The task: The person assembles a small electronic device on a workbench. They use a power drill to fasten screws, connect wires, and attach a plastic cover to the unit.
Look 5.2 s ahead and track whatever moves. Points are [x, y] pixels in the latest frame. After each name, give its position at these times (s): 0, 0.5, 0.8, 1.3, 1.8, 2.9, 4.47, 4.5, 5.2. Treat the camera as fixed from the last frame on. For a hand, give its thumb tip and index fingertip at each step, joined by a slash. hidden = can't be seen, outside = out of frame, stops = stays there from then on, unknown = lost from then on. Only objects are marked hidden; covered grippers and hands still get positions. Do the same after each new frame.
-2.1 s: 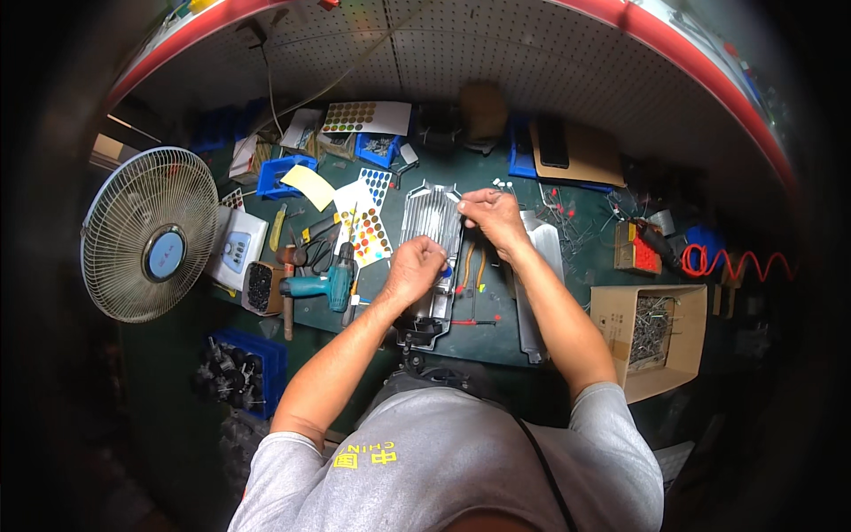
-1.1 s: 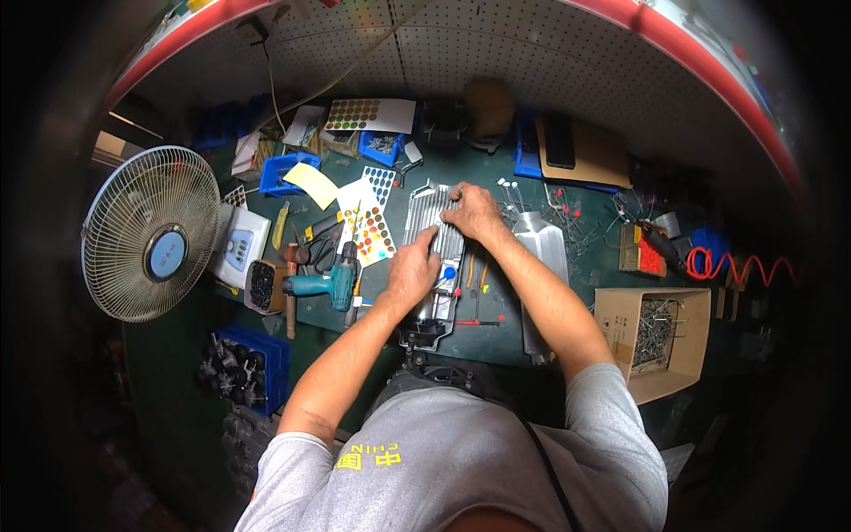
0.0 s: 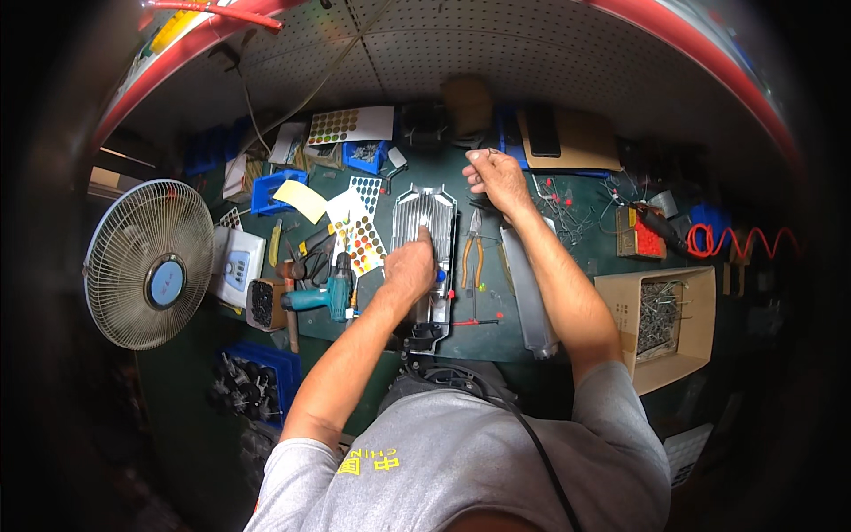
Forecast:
small bent wire clip: [489, 154] [464, 150] [455, 154] [435, 159] hidden hidden hidden hidden hidden
left hand: [423, 260]/[418, 231] [425, 262]/[417, 229] [425, 264]/[417, 231] [428, 263]/[419, 231] [428, 262]/[421, 230] [427, 266]/[415, 263] stops
right hand: [473, 156]/[467, 159] [452, 168]/[450, 171] [443, 173]/[443, 174] [430, 176]/[427, 174] [427, 214]/[422, 209] [429, 223]/[423, 216] [428, 224]/[430, 218] [428, 224]/[429, 217] [449, 240]/[443, 230]

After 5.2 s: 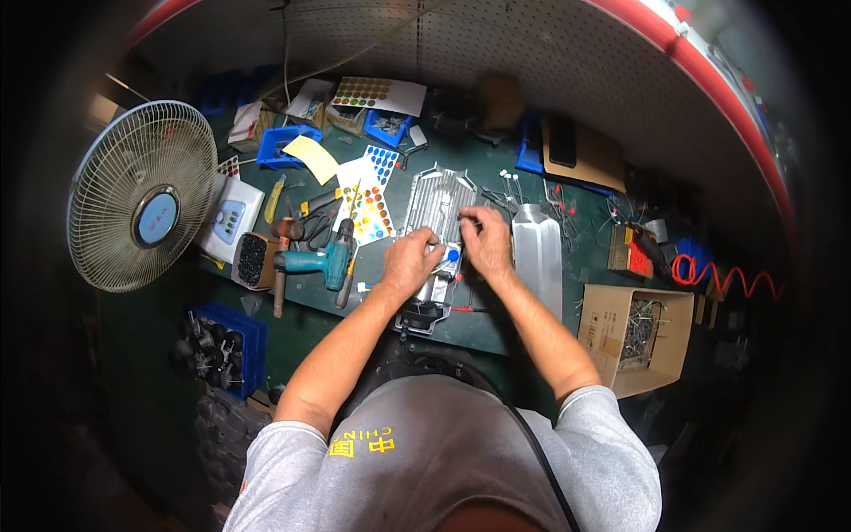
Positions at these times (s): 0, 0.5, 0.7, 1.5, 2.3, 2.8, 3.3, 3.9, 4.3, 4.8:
left hand: [442, 250]/[431, 244] [441, 265]/[425, 254] [437, 259]/[424, 257] [438, 262]/[437, 253] [438, 278]/[442, 265] [440, 284]/[446, 265] [444, 283]/[449, 263] [352, 312]/[340, 302] [345, 303]/[338, 300] [293, 207]/[293, 202]
right hand: [468, 223]/[464, 212] [456, 243]/[438, 227] [457, 245]/[439, 227] [445, 248]/[440, 228] [445, 249]/[441, 239] [448, 249]/[475, 219] [454, 248]/[475, 222] [457, 250]/[479, 224] stops

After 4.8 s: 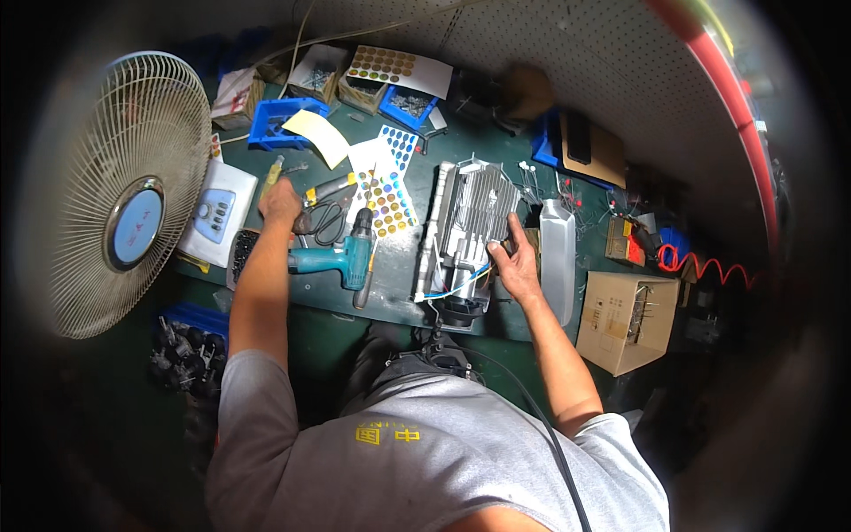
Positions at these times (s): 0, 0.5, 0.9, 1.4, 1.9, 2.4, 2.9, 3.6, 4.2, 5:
flat metal file: hidden hidden hidden [298, 207] [292, 156] [425, 278] [459, 289] [463, 282] [459, 280] [453, 283]
left hand: [289, 195]/[286, 189] [295, 191]/[282, 186] [305, 191]/[292, 188] [308, 192]/[299, 187] [278, 117]/[279, 120] [441, 269]/[435, 242] [470, 286]/[465, 273] [471, 284]/[460, 264] [462, 285]/[455, 264] [464, 270]/[456, 258]

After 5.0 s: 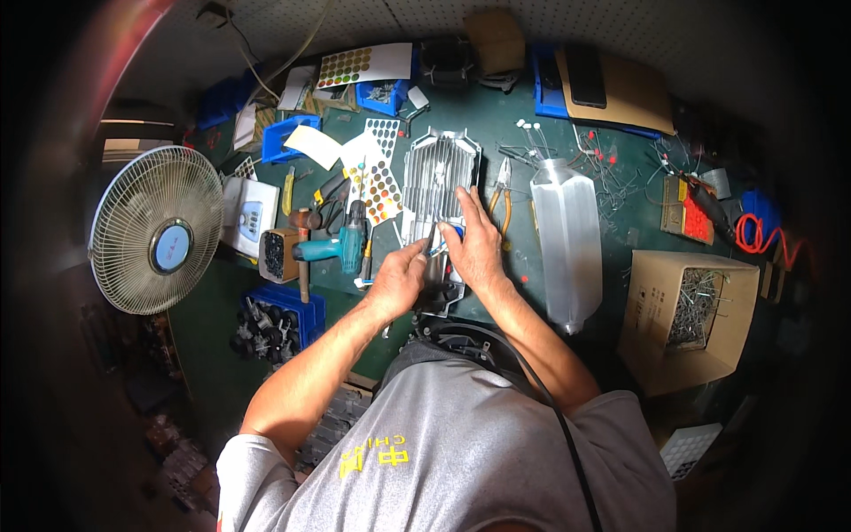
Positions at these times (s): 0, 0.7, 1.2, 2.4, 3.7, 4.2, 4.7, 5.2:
flat metal file: [416, 269] [413, 272] [414, 266] [409, 271] [440, 276] [440, 267] [435, 269] [378, 253]
left hand: [422, 255]/[426, 242] [423, 259]/[426, 247] [426, 260]/[426, 247] [415, 267]/[419, 248] [451, 284]/[438, 255] [448, 269]/[438, 239] [445, 279]/[436, 250] [382, 252]/[378, 226]
right hand: [447, 224]/[465, 188] [457, 237]/[466, 204] [425, 240]/[422, 254] [420, 234]/[414, 251] [444, 253]/[438, 269] [442, 239]/[438, 256] [442, 250]/[441, 265] [450, 177]/[450, 166]

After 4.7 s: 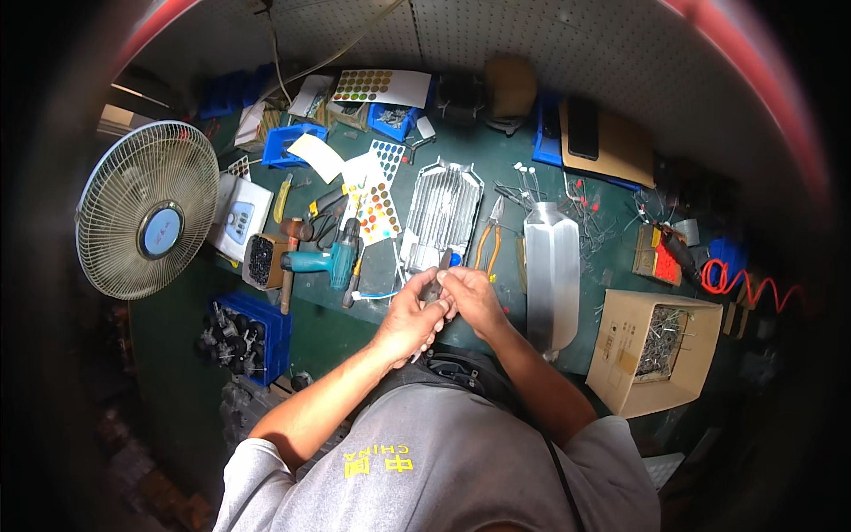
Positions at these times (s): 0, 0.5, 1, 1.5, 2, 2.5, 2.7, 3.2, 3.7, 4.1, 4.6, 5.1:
flat metal file: [433, 290] [379, 270] [332, 273] [309, 231] [335, 241] hidden hidden hidden hidden hidden hidden hidden
left hand: [445, 300]/[435, 272] [385, 268]/[381, 243] [338, 277]/[328, 255] [310, 235]/[310, 216] [344, 239]/[348, 222] [519, 305]/[533, 297] [608, 351]/[615, 351] [651, 431]/[652, 436] [655, 459]/[658, 453] [680, 432]/[682, 428] [678, 417]/[679, 411] [673, 437]/[673, 438]
right hand: [441, 273]/[437, 288] [454, 206]/[456, 196] [455, 203]/[460, 196] [510, 291]/[497, 282] [512, 414]/[507, 412] [551, 417]/[550, 415] [557, 450]/[554, 448] [455, 461]/[456, 461] [569, 478]/[564, 475] [584, 471]/[580, 469] [598, 488]/[596, 488] [615, 500]/[610, 504]

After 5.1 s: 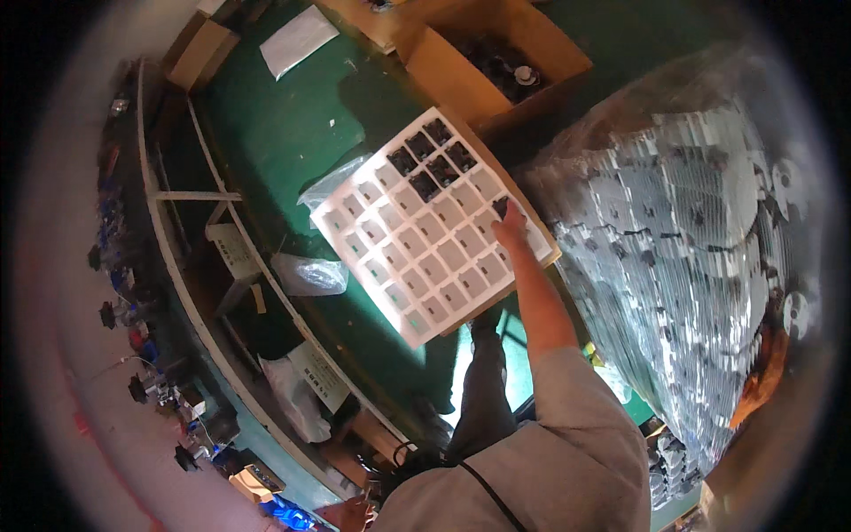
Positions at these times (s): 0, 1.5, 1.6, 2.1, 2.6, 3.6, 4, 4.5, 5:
black control module with cable: [503, 207] outside outside outside outside outside outside stops
left hand: [370, 500]/[370, 502] outside outside outside outside outside outside stops
right hand: [496, 221]/[510, 201] outside outside outside outside outside stops

